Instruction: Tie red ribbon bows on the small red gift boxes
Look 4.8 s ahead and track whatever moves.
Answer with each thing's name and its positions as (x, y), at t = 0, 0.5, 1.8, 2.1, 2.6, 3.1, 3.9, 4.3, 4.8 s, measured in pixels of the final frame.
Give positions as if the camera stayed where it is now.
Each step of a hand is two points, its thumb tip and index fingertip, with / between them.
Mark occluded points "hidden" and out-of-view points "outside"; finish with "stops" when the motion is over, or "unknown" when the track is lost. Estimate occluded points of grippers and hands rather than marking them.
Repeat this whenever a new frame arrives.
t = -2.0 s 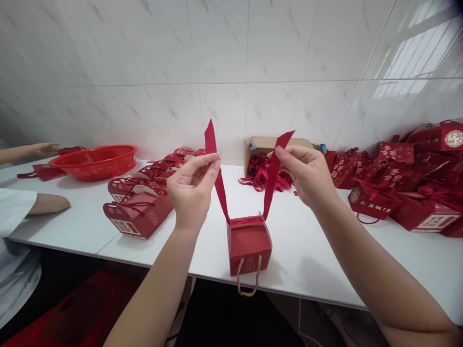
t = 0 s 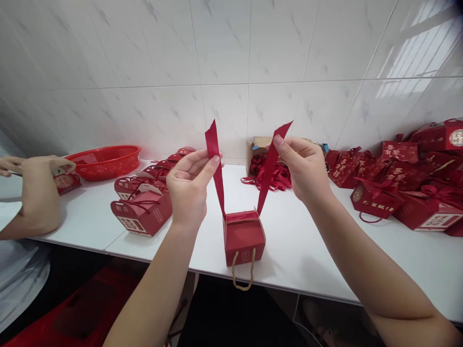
red satin ribbon: (242, 217) (244, 219) (247, 177) (243, 214) (244, 227) (243, 226) (246, 226) (248, 229) (251, 224)
left hand: (219, 159)/(213, 151) (224, 159)/(216, 154) (235, 174)/(227, 161) (186, 210)/(178, 205) (189, 232)/(188, 229) (235, 229)/(235, 222) (240, 228)/(227, 236) (241, 231)/(216, 236) (251, 230)/(241, 214)
right hand: (276, 139)/(269, 152) (271, 138)/(267, 151) (264, 177)/(252, 171) (297, 205)/(293, 207) (297, 216)/(293, 213) (252, 243)/(242, 215) (257, 222)/(266, 233) (264, 224)/(276, 232) (275, 215)/(279, 224)

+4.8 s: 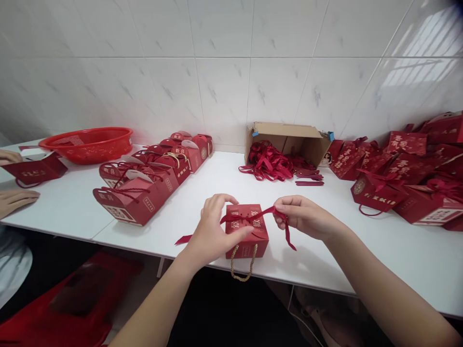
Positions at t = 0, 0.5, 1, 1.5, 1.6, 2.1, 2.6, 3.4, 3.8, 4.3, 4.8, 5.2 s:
red gift box with gold cord handles: (247, 231) (249, 234) (245, 234) (239, 240) (239, 238) (241, 243) (242, 242) (240, 244) (235, 248) (236, 247) (234, 244) (236, 241)
red satin ribbon: (248, 217) (253, 208) (244, 211) (241, 206) (244, 203) (240, 210) (238, 213) (242, 214) (242, 223) (242, 230) (237, 228) (236, 225)
left hand: (248, 224)/(238, 206) (245, 205)/(242, 191) (232, 214)/(225, 226) (248, 187)/(254, 193) (242, 182)/(252, 185) (235, 220)/(233, 220) (234, 218)/(232, 218) (240, 221)/(241, 221) (239, 223)/(239, 223) (235, 225)/(234, 226) (226, 218)/(230, 216) (229, 223)/(227, 224)
right hand: (276, 209)/(280, 219) (258, 213)/(250, 208) (249, 211)/(246, 219) (238, 222)/(240, 229) (239, 218)/(244, 230) (242, 212)/(250, 207) (243, 219)/(239, 220) (250, 213)/(241, 221) (255, 228)/(250, 217) (240, 221)/(240, 221) (254, 225)/(232, 231) (254, 226)/(235, 235)

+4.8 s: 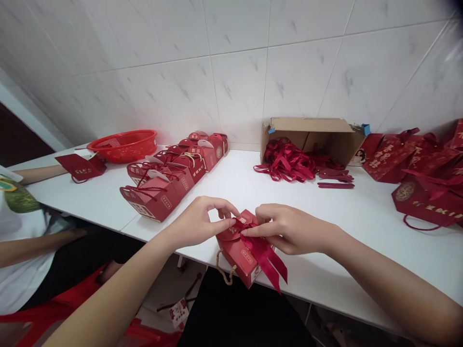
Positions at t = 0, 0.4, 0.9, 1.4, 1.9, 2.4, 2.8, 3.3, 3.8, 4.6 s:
red gift box with gold cord handles: (244, 250) (247, 246) (246, 246) (247, 249) (248, 250) (250, 253) (254, 249) (251, 248) (249, 248) (247, 249)
left hand: (236, 222)/(240, 220) (239, 228)/(237, 228) (243, 225)/(239, 230) (247, 231)/(232, 237) (243, 228)/(234, 235) (254, 226)/(246, 229) (251, 230)/(243, 234) (242, 224)/(228, 235) (240, 230)/(224, 233) (249, 229)/(241, 232)
right hand: (265, 232)/(242, 237) (266, 233)/(245, 241) (265, 232)/(243, 241) (265, 234)/(245, 245) (258, 229)/(251, 226) (256, 222)/(259, 229) (267, 216)/(269, 222) (257, 230)/(245, 231) (259, 231)/(244, 234) (260, 223)/(276, 240)

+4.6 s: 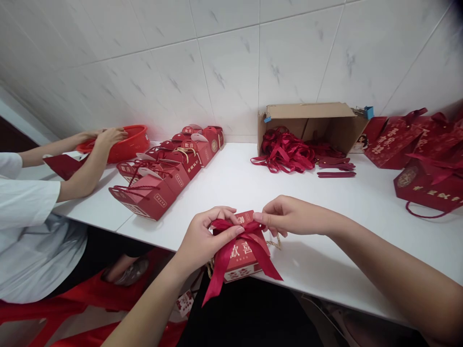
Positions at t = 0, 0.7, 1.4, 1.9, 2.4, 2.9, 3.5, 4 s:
red gift box with gold cord handles: (239, 249) (240, 247) (239, 247) (241, 248) (241, 248) (245, 248) (323, 164) (388, 180)
red satin ribbon: (242, 232) (242, 232) (241, 231) (242, 234) (239, 235) (241, 234) (333, 136) (396, 160)
left hand: (241, 227)/(234, 231) (240, 226)/(232, 233) (241, 228)/(224, 236) (240, 232)/(231, 233) (211, 214)/(208, 202) stops
right hand: (252, 221)/(271, 237) (250, 225)/(270, 231) (254, 220)/(274, 228) (257, 225)/(272, 231) (246, 235)/(239, 220) (240, 239)/(237, 237) (341, 139)/(340, 136) (384, 124)/(384, 127)

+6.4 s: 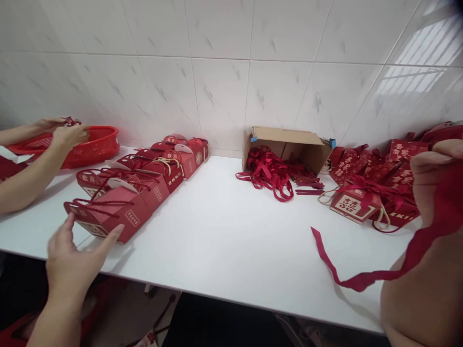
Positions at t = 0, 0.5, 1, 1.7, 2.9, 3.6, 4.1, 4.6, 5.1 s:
red gift box with red cord handles: (112, 215) (113, 215) (199, 235) (234, 247) (234, 252) (238, 259) (240, 261) stops
red satin ribbon: hidden hidden (376, 237) (316, 307) (316, 313) (316, 314) (314, 319) (305, 310) (282, 284)
left hand: (121, 228)/(71, 215) (125, 223)/(73, 218) (197, 258)/(171, 227) (221, 250)/(217, 226) (226, 247)/(233, 242) (231, 254)/(240, 247) (231, 254)/(241, 252) (232, 253)/(241, 251) (236, 247)/(217, 212)

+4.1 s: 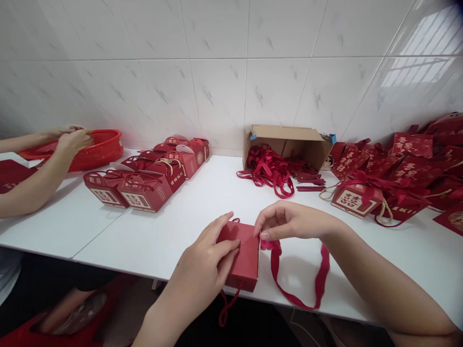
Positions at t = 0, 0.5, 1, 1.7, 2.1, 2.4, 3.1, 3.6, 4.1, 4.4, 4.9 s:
red gift box with red cord handles: (239, 255) (240, 255) (242, 255) (242, 263) (242, 264) (243, 265) (243, 259) (243, 260) (242, 259) (242, 259) (247, 255)
red satin ribbon: (310, 307) (298, 297) (278, 275) (261, 256) (262, 258) (262, 258) (229, 235) (229, 242) (228, 242) (232, 242) (244, 236)
left hand: (231, 249)/(241, 247) (232, 248)/(241, 246) (236, 243)/(217, 209) (225, 236)/(222, 221) (220, 236)/(219, 221) (212, 241)/(222, 231) (177, 232)/(169, 236) (233, 233)/(223, 242) (219, 239)/(208, 249) (223, 236)/(214, 233) (226, 239)/(216, 242)
right hand: (264, 241)/(256, 240) (281, 213)/(278, 219) unknown

